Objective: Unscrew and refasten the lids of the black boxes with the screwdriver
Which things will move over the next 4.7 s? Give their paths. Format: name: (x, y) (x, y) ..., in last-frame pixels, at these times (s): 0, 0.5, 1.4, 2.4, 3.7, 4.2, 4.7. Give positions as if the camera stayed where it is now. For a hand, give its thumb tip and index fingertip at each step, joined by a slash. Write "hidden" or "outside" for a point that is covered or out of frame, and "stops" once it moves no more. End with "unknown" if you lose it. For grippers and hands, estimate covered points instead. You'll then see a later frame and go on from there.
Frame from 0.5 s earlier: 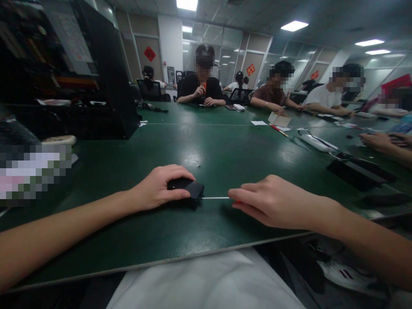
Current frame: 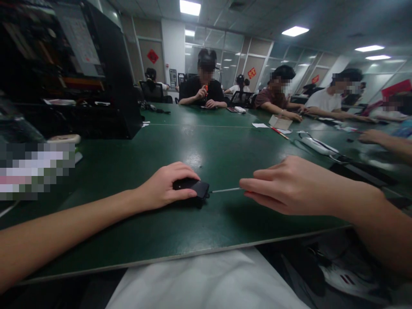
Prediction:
orange and black screwdriver: (243, 189) (238, 188) (232, 186) (221, 183) (215, 178) (209, 177) (209, 178)
left hand: (197, 192)/(200, 182) (198, 195)/(200, 182) (199, 193)/(200, 181) (196, 196)/(200, 179) (189, 192)/(194, 177) stops
right hand: (248, 194)/(247, 189) (245, 191)/(247, 187) (234, 188)/(234, 183) (222, 186)/(220, 180) (223, 177)/(217, 174) (214, 181)/(205, 176) (214, 183)/(204, 177)

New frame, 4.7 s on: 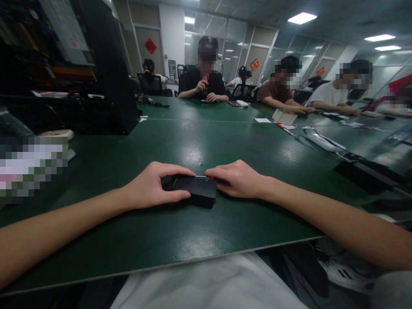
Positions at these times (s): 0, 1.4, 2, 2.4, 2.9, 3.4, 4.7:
orange and black screwdriver: (210, 178) (214, 172) (221, 174) stops
flat black box lid: (193, 185) (183, 158) (188, 163) (190, 163) (192, 160) (193, 160) (194, 158)
left hand: (190, 195)/(194, 177) (177, 154)/(182, 154) (185, 161)/(188, 156) (185, 158)/(188, 157) (177, 146)/(187, 159) (182, 152)/(189, 162) (185, 158)/(189, 165)
right hand: (216, 183)/(205, 176) (217, 172)/(213, 168) (203, 161)/(197, 154) (203, 163)/(200, 157) (206, 162)/(203, 156) (207, 160)/(203, 155) (207, 163)/(205, 164)

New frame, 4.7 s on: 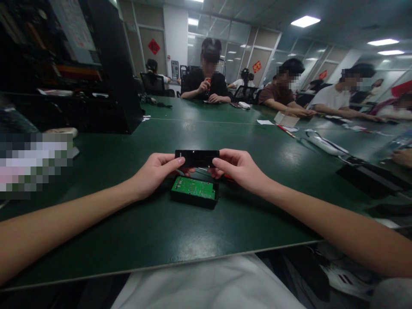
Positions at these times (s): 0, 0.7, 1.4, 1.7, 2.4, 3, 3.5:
black box with green circuit board: (194, 191) (199, 193) (291, 163) (323, 152) stops
flat black box lid: (197, 158) (192, 151) (194, 156) (199, 162) (219, 149) (322, 145) (320, 145)
left hand: (188, 159)/(192, 165) (187, 153)/(184, 158) (188, 156)/(187, 159) (189, 162)/(190, 164) (194, 168)/(196, 150) (192, 166)/(197, 162) (192, 168)/(197, 165)
right hand: (211, 163)/(208, 164) (207, 205)/(196, 179) unknown

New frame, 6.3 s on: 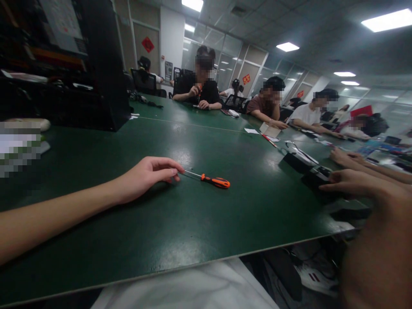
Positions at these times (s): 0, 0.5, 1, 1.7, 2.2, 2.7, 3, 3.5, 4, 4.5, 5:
orange and black screwdriver: (210, 180) (210, 180) (211, 174) (217, 135) (217, 138) (216, 138) (216, 139) (218, 137) (223, 138) (225, 136) (222, 138)
black box with screwed lid: (256, 187) (196, 189) (191, 183) stops
left hand: (180, 172)/(185, 171) (183, 173)/(189, 169) (187, 186)/(191, 173) stops

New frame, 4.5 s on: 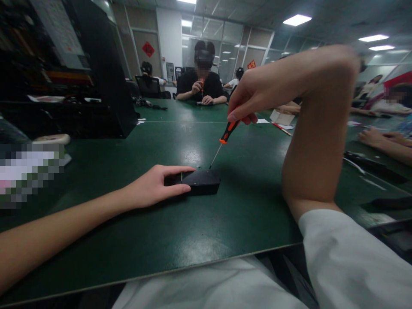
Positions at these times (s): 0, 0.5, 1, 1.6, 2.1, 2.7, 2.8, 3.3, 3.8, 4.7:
orange and black screwdriver: (229, 130) (224, 133) (223, 132) (211, 135) (211, 143) (213, 139) (210, 138) (215, 138) stops
right hand: (229, 119)/(236, 121) (226, 120)/(226, 119) (224, 119)/(224, 117) (212, 123)/(205, 119) (209, 144)/(204, 143) (206, 139)/(198, 134) (208, 140)/(197, 132) (207, 142)/(203, 133) (208, 136)/(202, 126) (212, 137)/(201, 125)

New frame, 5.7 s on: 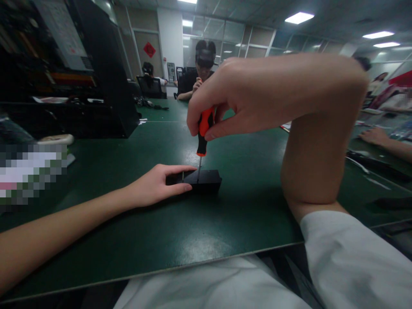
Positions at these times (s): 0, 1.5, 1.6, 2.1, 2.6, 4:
orange and black screwdriver: (203, 142) (199, 143) (198, 144) (198, 144) (197, 143) (222, 143)
black box with screwed lid: (200, 181) (200, 181) (200, 181) (200, 181) (193, 182) (189, 183)
left hand: (193, 187)/(197, 169) (192, 187)/(197, 169) (192, 186)/(197, 169) (193, 186)/(196, 169) (185, 185)/(192, 171) (193, 183)/(195, 173)
right hand: (202, 141)/(196, 127) (199, 145)/(189, 140) (199, 147)/(189, 140) (193, 143)/(189, 138) (199, 146)/(193, 143) (226, 138)/(234, 130)

